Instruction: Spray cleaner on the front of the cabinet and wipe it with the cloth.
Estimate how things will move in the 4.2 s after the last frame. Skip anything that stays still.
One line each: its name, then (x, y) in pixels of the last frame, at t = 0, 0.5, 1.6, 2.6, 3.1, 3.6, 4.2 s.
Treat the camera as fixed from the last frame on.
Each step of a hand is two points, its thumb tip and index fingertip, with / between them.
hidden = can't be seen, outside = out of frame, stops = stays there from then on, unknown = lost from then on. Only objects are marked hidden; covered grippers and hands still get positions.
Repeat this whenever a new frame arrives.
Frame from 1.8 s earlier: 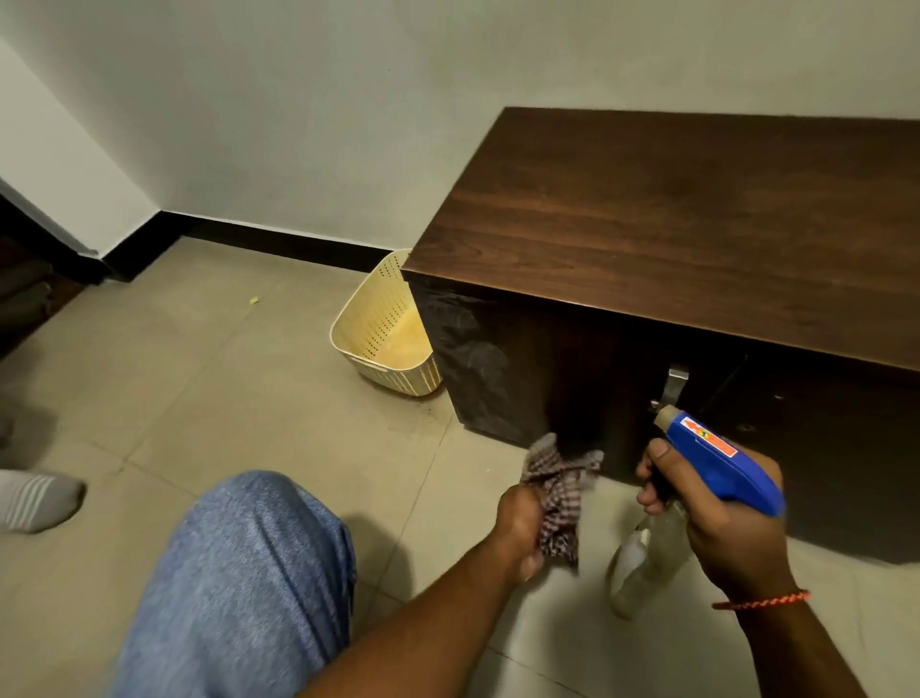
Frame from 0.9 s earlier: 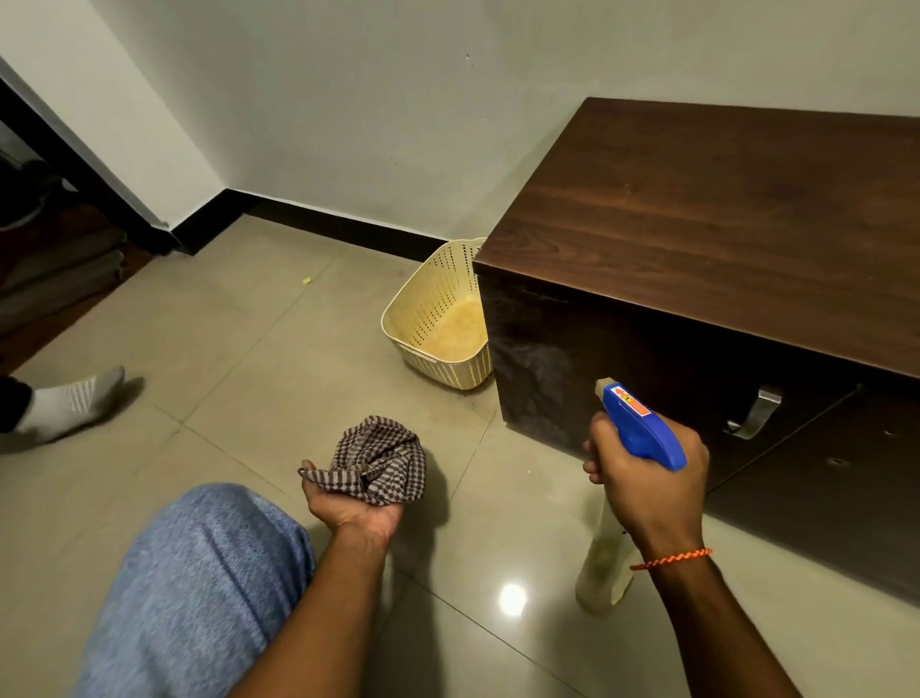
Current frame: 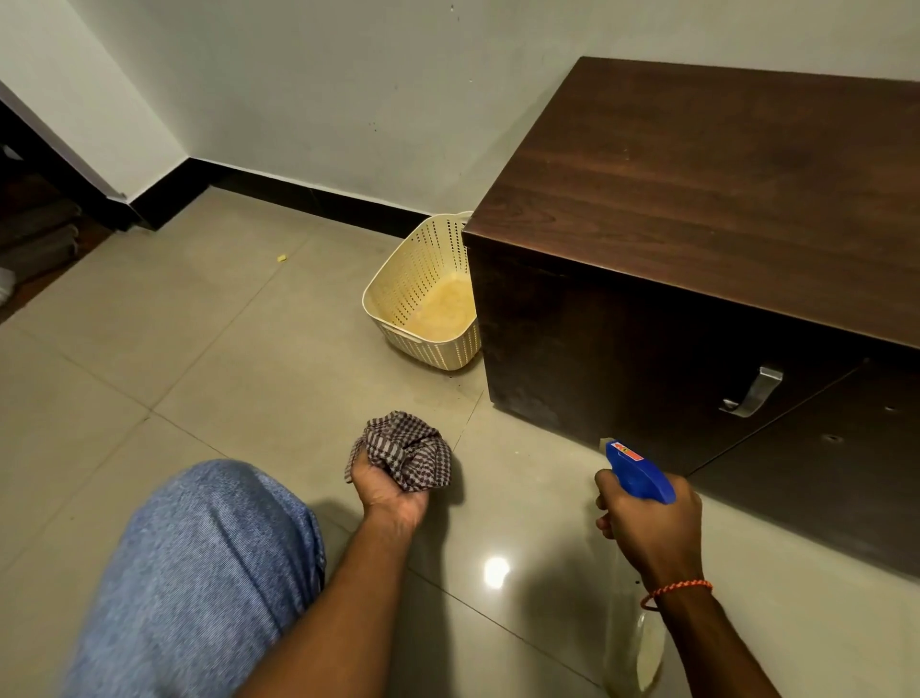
checkered cloth: (404, 450) (501, 409) (503, 274) hidden hidden (504, 290) (530, 398)
spray bottle with blue trigger head: (634, 554) (654, 539) (696, 495) hidden hidden (737, 519) (747, 534)
left hand: (381, 435)/(407, 417) (496, 412)/(505, 396) (529, 273)/(500, 249) unknown
right hand: (603, 476)/(614, 483) (627, 484)/(625, 491) (676, 447)/(667, 455) unknown

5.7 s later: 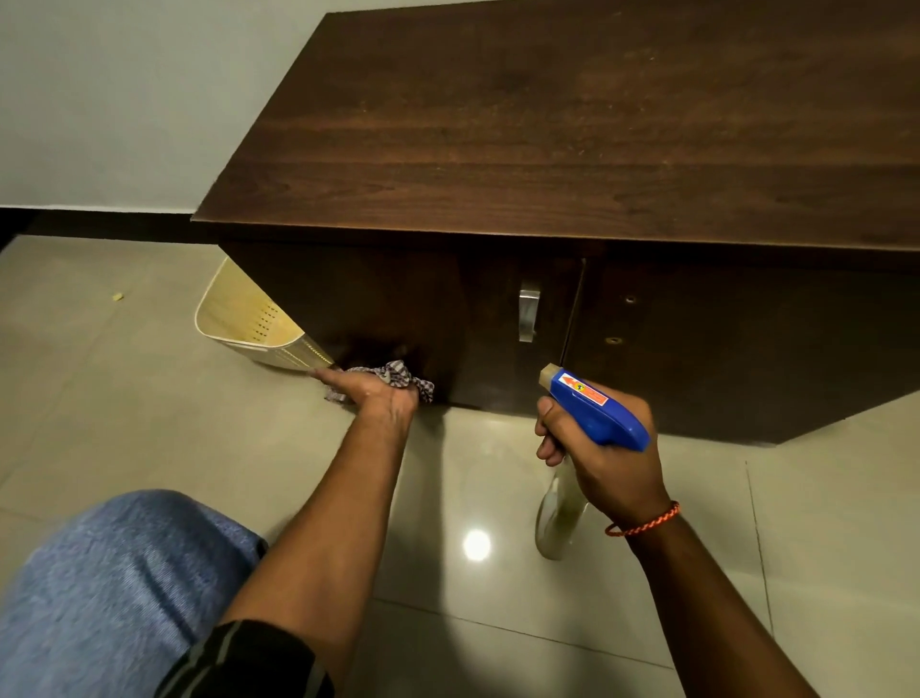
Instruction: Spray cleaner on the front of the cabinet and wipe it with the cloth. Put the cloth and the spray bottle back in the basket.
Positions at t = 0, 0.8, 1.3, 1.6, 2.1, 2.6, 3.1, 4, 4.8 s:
checkered cloth: (391, 377) (383, 364) (335, 371) (328, 385) (218, 361) hidden hidden (173, 239) (261, 297)
spray bottle with blue trigger head: (578, 453) (552, 450) (507, 432) (482, 380) (239, 35) hidden hidden (170, 105) (229, 208)
left hand: (325, 352)/(370, 356) (332, 333)/(363, 317) (336, 343)/(334, 338) (309, 388)/(339, 384) (226, 334)/(237, 339) unknown
right hand: (544, 404)/(540, 412) (514, 392)/(513, 411) (468, 374)/(490, 360) (447, 327)/(479, 318) outside unknown

